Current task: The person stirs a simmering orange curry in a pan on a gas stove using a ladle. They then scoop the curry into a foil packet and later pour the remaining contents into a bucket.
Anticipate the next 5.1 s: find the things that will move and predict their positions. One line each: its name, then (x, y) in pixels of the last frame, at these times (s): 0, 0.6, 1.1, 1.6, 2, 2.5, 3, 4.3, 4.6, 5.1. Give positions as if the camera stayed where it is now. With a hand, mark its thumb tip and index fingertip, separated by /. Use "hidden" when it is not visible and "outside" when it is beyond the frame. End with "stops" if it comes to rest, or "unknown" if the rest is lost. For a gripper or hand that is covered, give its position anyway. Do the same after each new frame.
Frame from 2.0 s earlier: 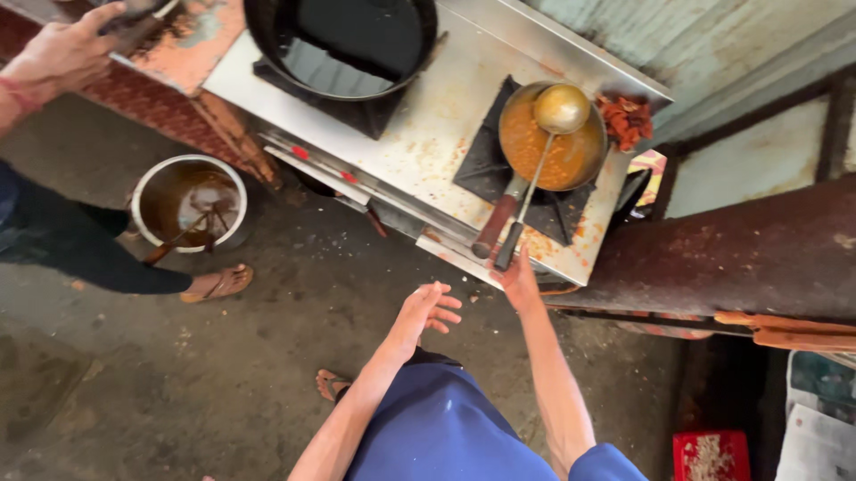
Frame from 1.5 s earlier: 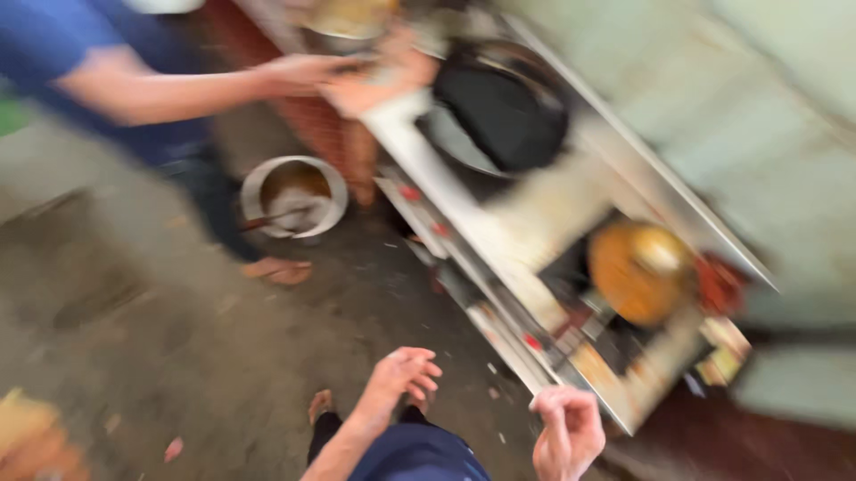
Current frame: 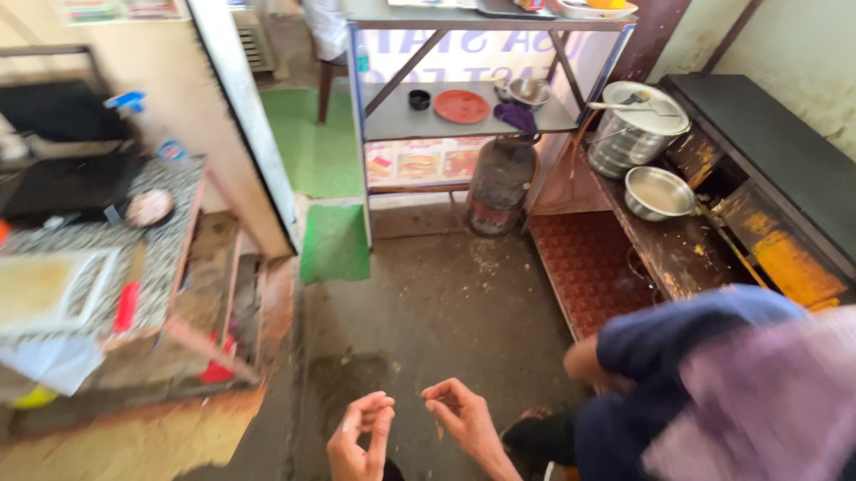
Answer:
silver foil pouch: hidden outside outside outside outside outside outside (515, 451) outside outside
yellow tape dispenser: (606, 3) (606, 3) (606, 3) (606, 3) (606, 3) outside outside hidden hidden hidden
left hand: (385, 409)/(379, 395) (543, 155)/(538, 148) outside (500, 5)/(497, 7) outside outside outside (584, 359)/(585, 361) (538, 443)/(548, 448) outside
right hand: (432, 404)/(432, 399) (557, 195)/(553, 202) (562, 152)/(561, 163) (586, 129)/(583, 141) (598, 11)/(604, 6) outside outside outside outside outside

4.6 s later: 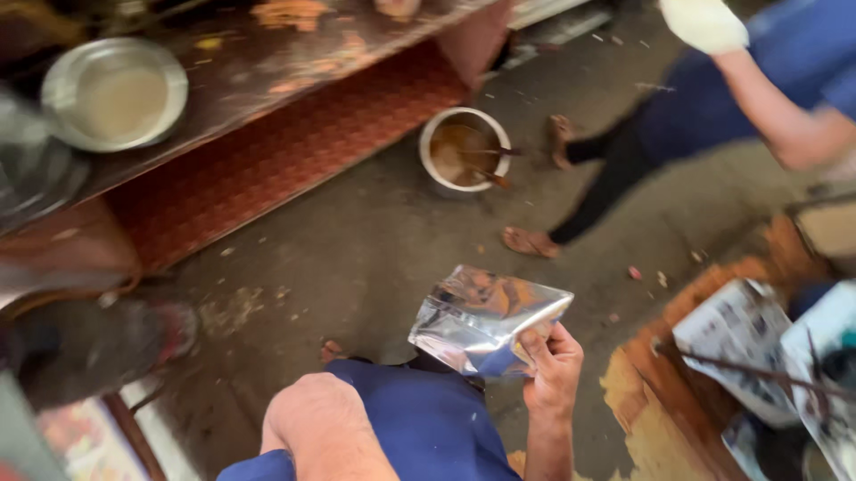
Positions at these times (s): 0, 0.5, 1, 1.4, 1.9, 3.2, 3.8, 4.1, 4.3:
silver foil pouch: (487, 322) (695, 341) (827, 272) outside outside outside outside outside outside
left hand: (396, 328)/(381, 310) (685, 392)/(683, 348) (756, 295)/(776, 275) (814, 194)/(840, 161) outside outside outside outside outside
right hand: (528, 337)/(528, 324) (682, 386)/(686, 387) (727, 310)/(745, 315) (844, 207)/outside outside outside outside outside outside

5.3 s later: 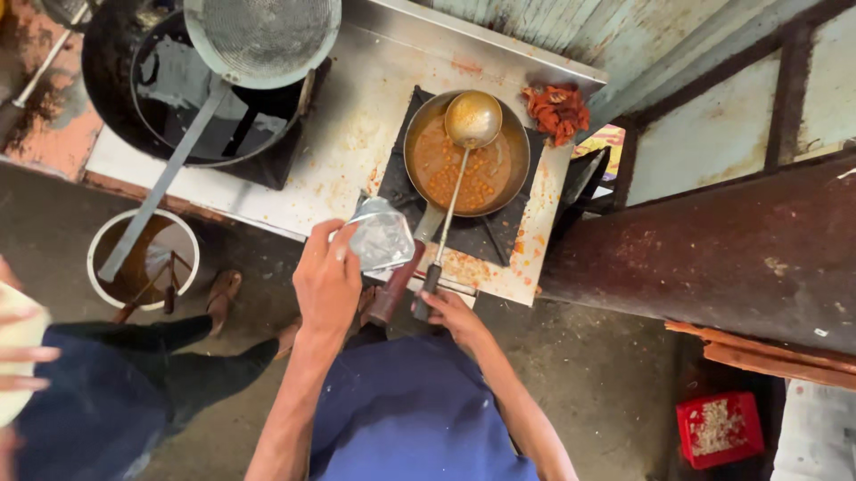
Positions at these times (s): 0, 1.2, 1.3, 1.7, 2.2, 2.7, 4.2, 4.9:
long steel ladle with black handle: (456, 194) (558, 207) (566, 215) (497, 233) (472, 234) (497, 231) (442, 232) (482, 233)
silver foil pouch: (380, 239) (413, 252) (415, 253) (400, 251) (391, 244) (395, 189) (383, 193) (381, 191)
left hand: (348, 250)/(355, 224) (387, 269)/(392, 246) (387, 269)/(391, 244) (370, 265)/(376, 240) (363, 251)/(369, 230) (373, 194)/(382, 171) (371, 189)/(360, 165) (366, 189)/(369, 159)
right hand: (428, 296)/(424, 296) (616, 322)/(634, 311) (620, 322)/(639, 315) (550, 333)/(558, 342) (509, 334)/(501, 334) (524, 340)/(521, 338) (499, 344)/(509, 332) (516, 337)/(516, 339)

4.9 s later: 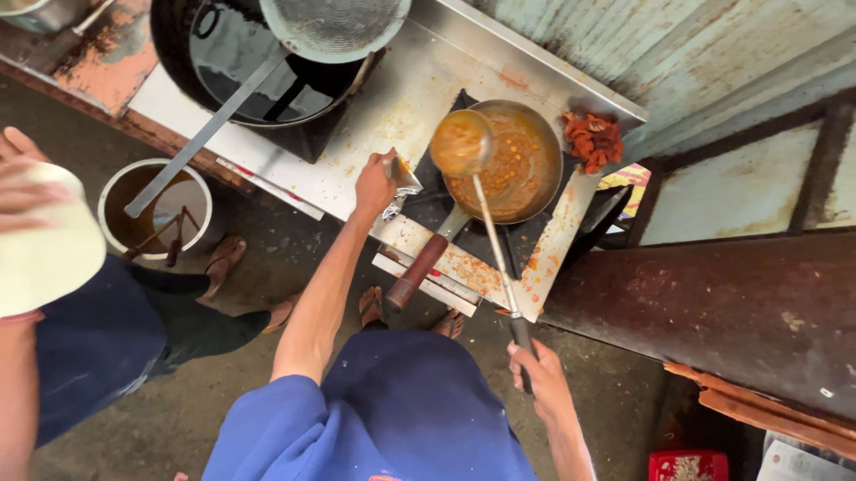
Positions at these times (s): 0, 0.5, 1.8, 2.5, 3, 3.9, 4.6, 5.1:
long steel ladle with black handle: (494, 240) (536, 213) (548, 232) (499, 237) (493, 244) (462, 236) (461, 233) (500, 238)
left hand: (386, 179)/(393, 150) (390, 177)/(404, 157) (393, 185)/(399, 164) (390, 179)/(399, 162) (396, 173)/(413, 163) (391, 173)/(389, 158) (386, 172)/(384, 160) (390, 174)/(391, 164)
right hand: (512, 348)/(511, 350) (531, 308)/(545, 309) (569, 349)/(581, 348) (519, 329)/(511, 332) (522, 358)/(514, 359) (494, 352)/(505, 347) (499, 354)/(508, 348) (516, 355)/(512, 355)

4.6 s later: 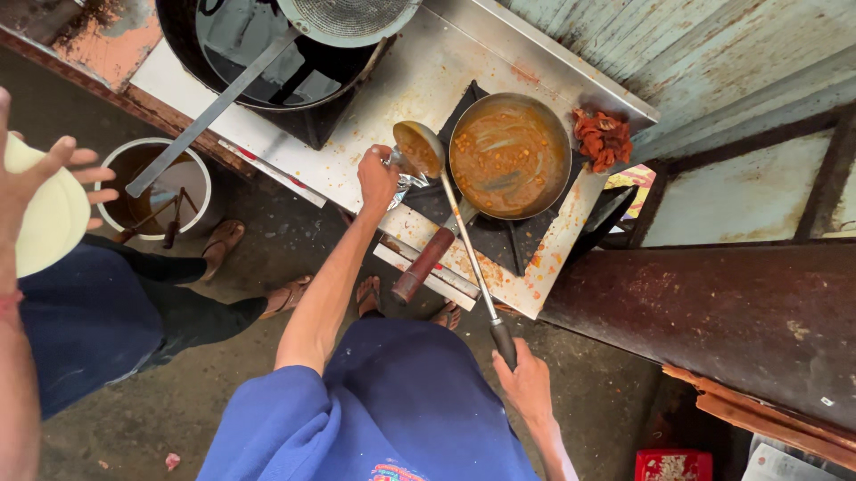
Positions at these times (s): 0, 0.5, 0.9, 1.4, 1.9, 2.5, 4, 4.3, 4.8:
long steel ladle with black handle: (463, 231) (502, 238) (523, 244) (548, 214) (548, 226) (535, 203) (508, 215) (507, 225) (479, 238)
right hand: (496, 355)/(505, 349) (513, 356)/(509, 357) (528, 352)/(541, 343) (530, 315)/(545, 313) (531, 329)/(545, 324) (520, 291)/(527, 290) (535, 293)/(515, 295) (520, 315)/(504, 313) (505, 353)/(498, 344)

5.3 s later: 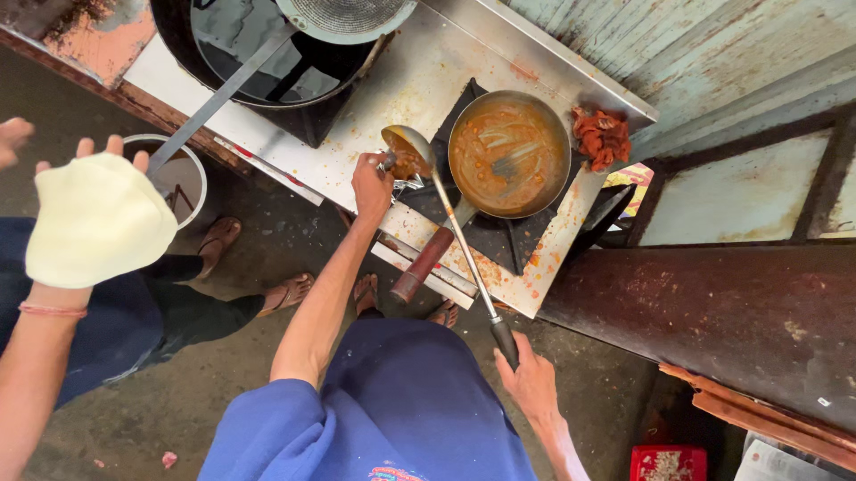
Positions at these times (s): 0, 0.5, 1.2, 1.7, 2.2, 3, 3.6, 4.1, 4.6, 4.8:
long steel ladle with black handle: (460, 238) (458, 236) (485, 240) (546, 222) (505, 224) (559, 244) (528, 228) (500, 229) (479, 243) (470, 238)
left hand: (388, 174)/(387, 159) (389, 173)/(385, 158) (395, 172)/(396, 157) (437, 263)/(413, 245) (426, 295)/(410, 278) (430, 291)/(416, 274) (439, 294)/(424, 280) (460, 294)/(441, 292) (415, 230)/(409, 242) (383, 178)/(378, 176)
right hand: (497, 352)/(509, 331) (498, 354)/(509, 332) (512, 356)/(502, 351) (535, 331)/(535, 325) (523, 331)/(536, 313) (590, 358)/(607, 335) (560, 309)/(557, 316) (518, 330)/(504, 326) (507, 354)/(494, 348) (496, 358)/(490, 350)

